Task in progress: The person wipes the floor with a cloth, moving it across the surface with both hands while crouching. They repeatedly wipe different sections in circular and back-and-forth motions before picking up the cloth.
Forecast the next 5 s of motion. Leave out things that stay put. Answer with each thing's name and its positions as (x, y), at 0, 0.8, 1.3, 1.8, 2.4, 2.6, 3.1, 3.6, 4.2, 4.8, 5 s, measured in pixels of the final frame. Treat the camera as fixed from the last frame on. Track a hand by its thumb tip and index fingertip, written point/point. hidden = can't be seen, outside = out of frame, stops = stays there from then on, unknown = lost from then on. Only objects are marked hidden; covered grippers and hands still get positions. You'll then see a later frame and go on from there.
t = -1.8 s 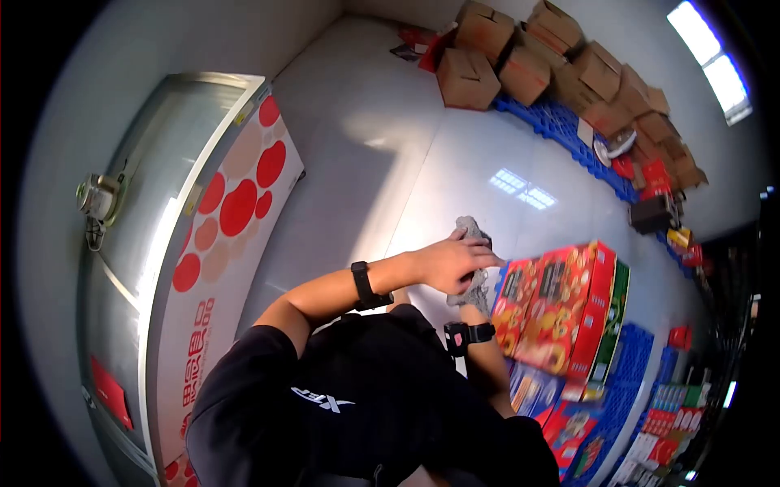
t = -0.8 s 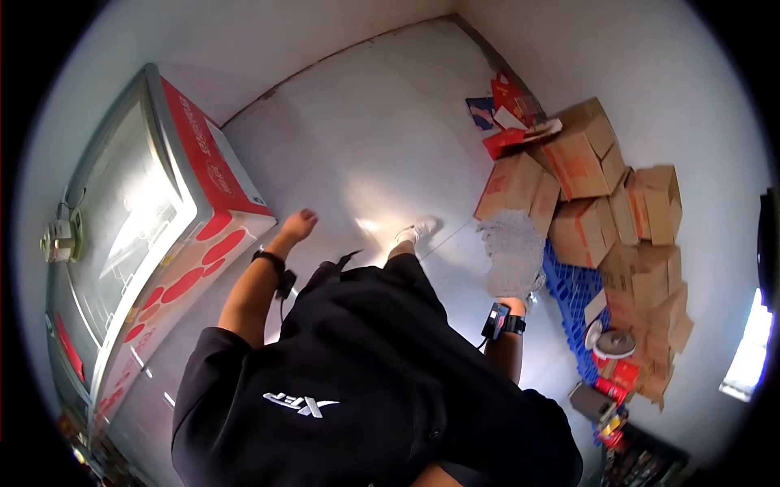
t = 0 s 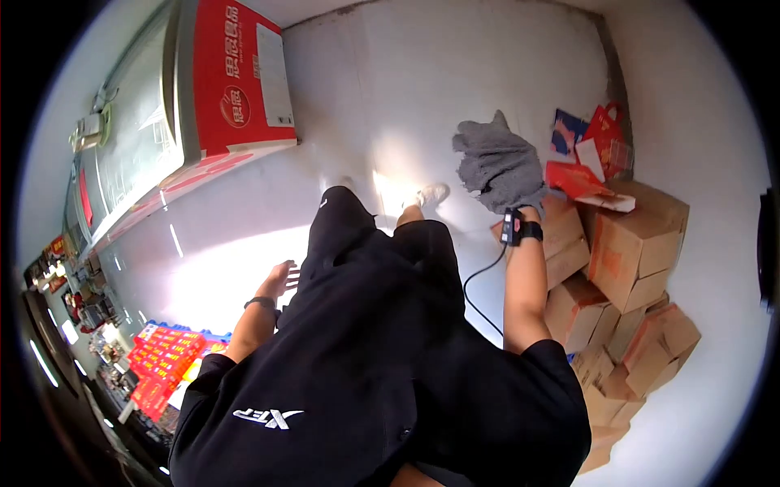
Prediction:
gray frayed cloth: (501, 164) (420, 107) (428, 91) (414, 128) (406, 139) (427, 120) (410, 124) (412, 106) (418, 126) (462, 98) (475, 96)
left hand: (294, 260)/(298, 263) (373, 191)/(373, 183) (377, 149)/(377, 141) (407, 138)/(409, 132) (407, 134)/(401, 122) (426, 117)/(424, 104) (403, 125)/(398, 114) (401, 109)/(386, 107) (412, 127)/(410, 114) (465, 100)/(460, 86) (471, 96)/(468, 83)
right hand: (514, 159)/(523, 156) (404, 124)/(410, 111) (418, 101)/(425, 89) (395, 134)/(408, 125) (405, 144)/(417, 142) (429, 123)/(440, 120) (406, 130)/(416, 123) (416, 102)/(422, 92) (414, 135)/(428, 134) (469, 105)/(486, 105) (474, 101)/(489, 100)

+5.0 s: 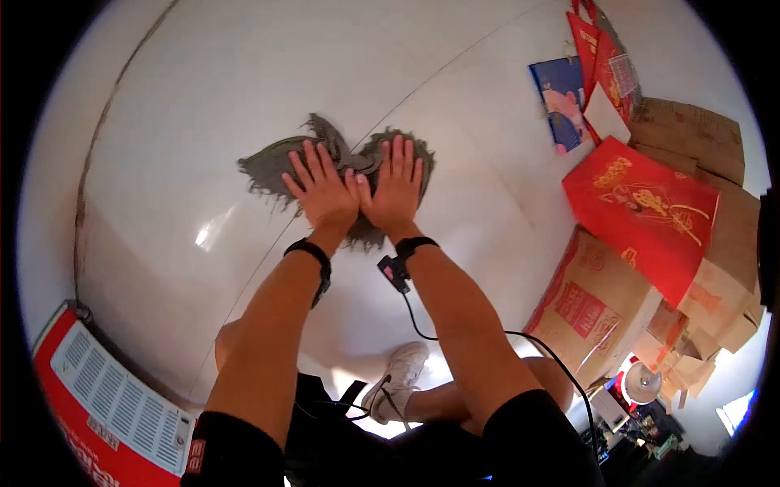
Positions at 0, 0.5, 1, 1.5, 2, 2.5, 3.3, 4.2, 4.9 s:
gray frayed cloth: (349, 170) (370, 150) (439, 139) (517, 223) (483, 185) (478, 283) (391, 271) (318, 278) (332, 287)
left hand: (342, 176)/(311, 151) (368, 156)/(367, 118) (440, 136)/(456, 114) (520, 225)/(527, 216) (487, 180)/(495, 170) (480, 298)/(495, 277) (410, 226)/(404, 197) (322, 286)/(309, 267) (317, 278)/(298, 260)
right hand: (355, 185)/(384, 152) (377, 165)/(396, 138) (445, 150)/(457, 142) (515, 226)/(531, 222) (494, 191)/(497, 186) (472, 302)/(494, 305) (419, 242)/(453, 224) (326, 282)/(335, 257) (337, 321)/(353, 291)

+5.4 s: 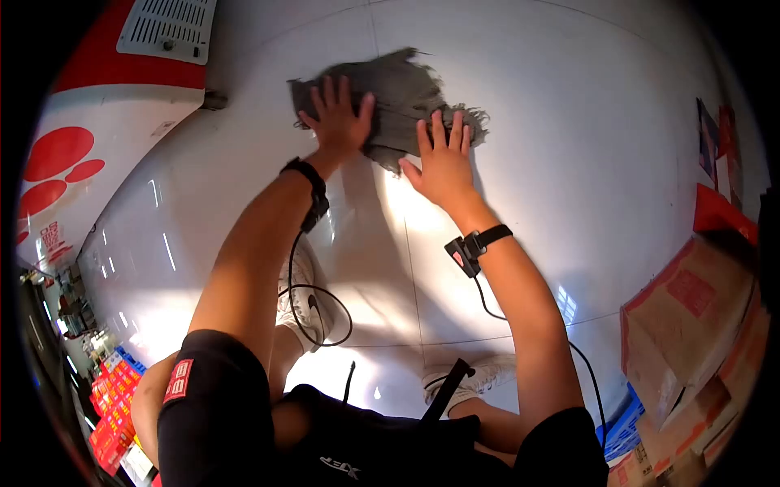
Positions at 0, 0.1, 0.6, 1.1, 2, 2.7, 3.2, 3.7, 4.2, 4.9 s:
gray frayed cloth: (384, 107) (370, 94) (544, 165) (509, 140) (518, 272) (263, 155) (498, 171) (350, 162) (254, 143) (513, 299)
left hand: (371, 98)/(341, 79) (354, 58)/(317, 56) (587, 229)/(600, 186) (547, 96)/(547, 78) (524, 304)/(553, 287) (259, 156)/(241, 142) (514, 187)/(514, 151) (324, 138)/(291, 143) (235, 125)/(212, 128) (513, 324)/(539, 308)
right hand: (403, 162)/(421, 123) (399, 166)/(404, 131) (414, 202)/(447, 189) (415, 191)/(450, 168) (439, 290)/(446, 291) (484, 194)/(483, 194) (498, 184)/(499, 180) (360, 182)/(358, 153) (250, 174)/(252, 144) (460, 305)/(489, 325)

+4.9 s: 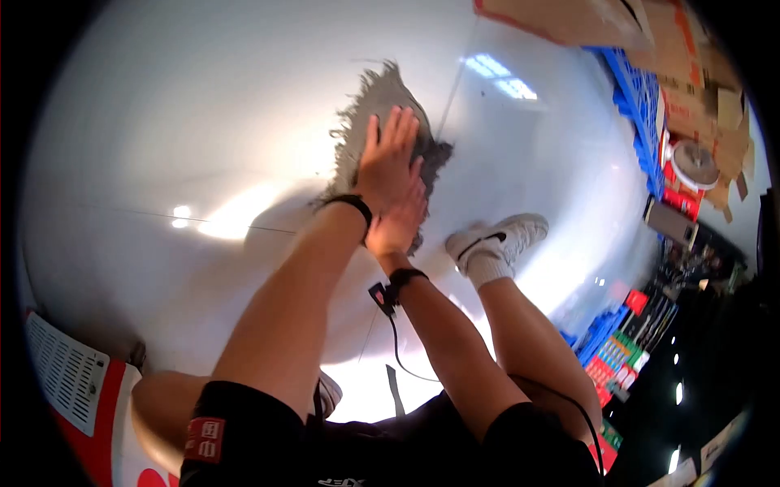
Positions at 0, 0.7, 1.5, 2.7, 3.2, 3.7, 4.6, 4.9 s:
gray frayed cloth: (390, 146) (385, 157) (412, 87) (333, 191) (386, 201) (439, 232) (527, 145) (528, 137)
left hand: (419, 157)/(414, 121) (403, 154)/(405, 119) (422, 65)/(393, 43) (351, 191)/(298, 186) (378, 195)/(347, 179) (449, 234)/(426, 207) (537, 132)/(540, 106) (533, 130)/(535, 104)
right hand: (372, 206)/(410, 182) (361, 208)/(398, 176) (431, 102)/(432, 69) (373, 214)/(368, 179) (390, 237)/(390, 200) (451, 270)/(471, 246) (523, 157)/(543, 141) (525, 156)/(547, 139)

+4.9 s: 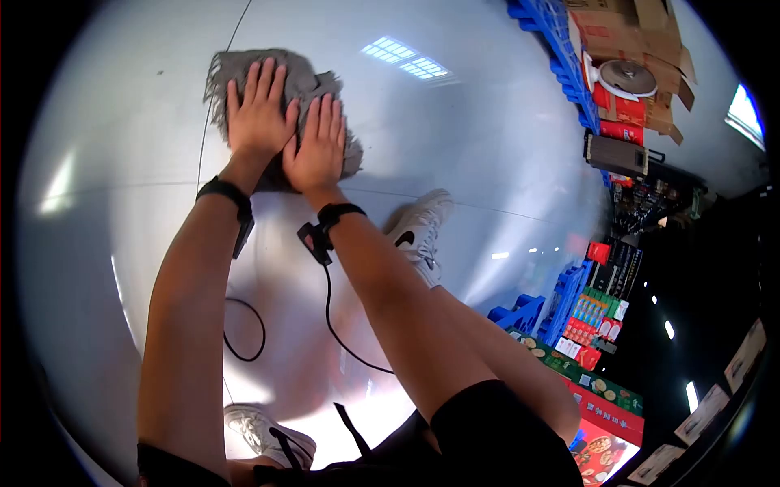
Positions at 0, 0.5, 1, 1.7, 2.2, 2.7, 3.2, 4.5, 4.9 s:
gray frayed cloth: (285, 112) (278, 153) (248, 161) (217, 106) (205, 83) (258, 97) (281, 21) (176, 236) (182, 237)
left hand: (291, 99)/(280, 64) (277, 154)/(265, 115) (243, 168)/(209, 146) (208, 113)/(169, 141) (192, 70)/(141, 97) (279, 98)/(243, 69) (287, 7)/outside (190, 244)/(173, 252) (229, 245)/(205, 255)
right hand: (291, 139)/(319, 100) (284, 187)/(311, 153) (261, 171)/(257, 129) (246, 103)/(221, 69) (242, 93)/(224, 63) (282, 145)/(280, 104) (300, 52)/(303, 26) (201, 223)/(159, 211) (202, 252)/(166, 220)

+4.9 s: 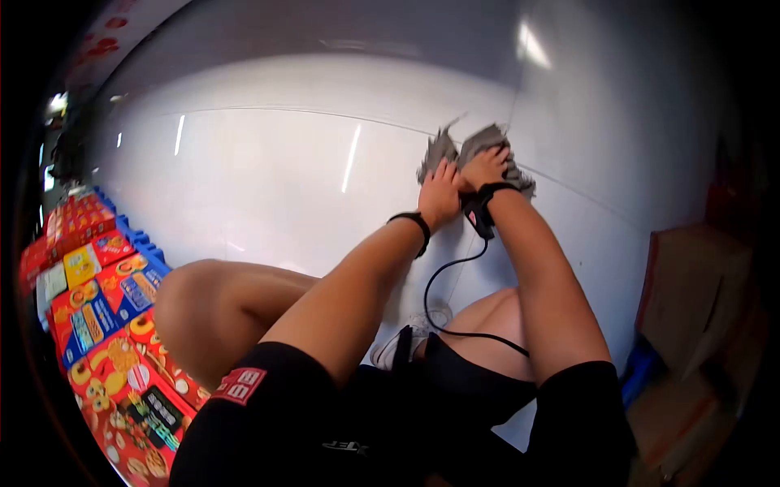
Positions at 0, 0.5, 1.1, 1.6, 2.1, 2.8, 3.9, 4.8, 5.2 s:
gray frayed cloth: (475, 161) (444, 165) (428, 146) (442, 152) (400, 167) (386, 153) (366, 80) (303, 132) (294, 306)
left hand: (460, 193)/(456, 172) (415, 151)/(387, 147) (411, 128)/(385, 118) (419, 128)/(387, 116) (411, 163)/(421, 126) (386, 145)/(408, 109) (406, 60)/(429, 35) (295, 127)/(291, 95) (286, 307)/(307, 316)
right hand: (460, 171)/(488, 152) (435, 153)/(467, 140) (426, 141)/(453, 129) (432, 137)/(462, 130) (380, 160)/(414, 185) (370, 116)/(405, 132) (322, 50)/(358, 64) (296, 130)/(315, 130) (292, 311)/(303, 327)

